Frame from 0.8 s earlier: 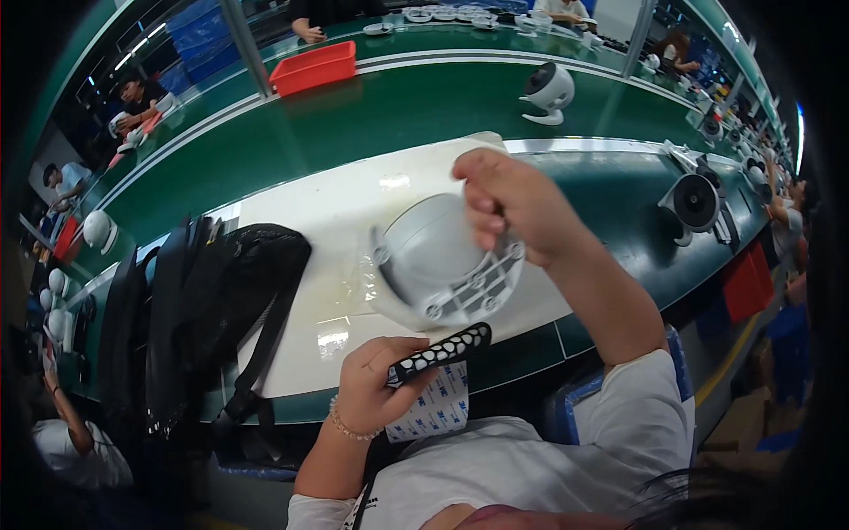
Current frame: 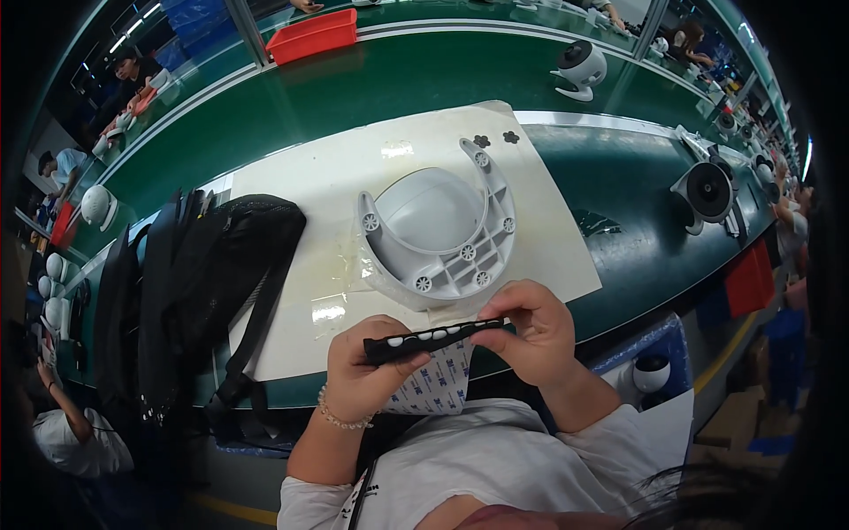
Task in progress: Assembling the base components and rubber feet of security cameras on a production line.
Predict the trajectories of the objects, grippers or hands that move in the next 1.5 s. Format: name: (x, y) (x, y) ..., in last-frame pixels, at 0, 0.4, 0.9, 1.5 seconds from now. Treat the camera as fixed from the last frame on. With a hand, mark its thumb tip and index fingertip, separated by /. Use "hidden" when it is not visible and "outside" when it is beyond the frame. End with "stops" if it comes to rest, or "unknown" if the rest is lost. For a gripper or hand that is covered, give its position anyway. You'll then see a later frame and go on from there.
small black rubber foot: hidden hidden (491, 308) (445, 367)
right hand: (468, 347)/(482, 308) (478, 340)/(493, 326) (476, 334)/(490, 319) (459, 383)/(448, 390)

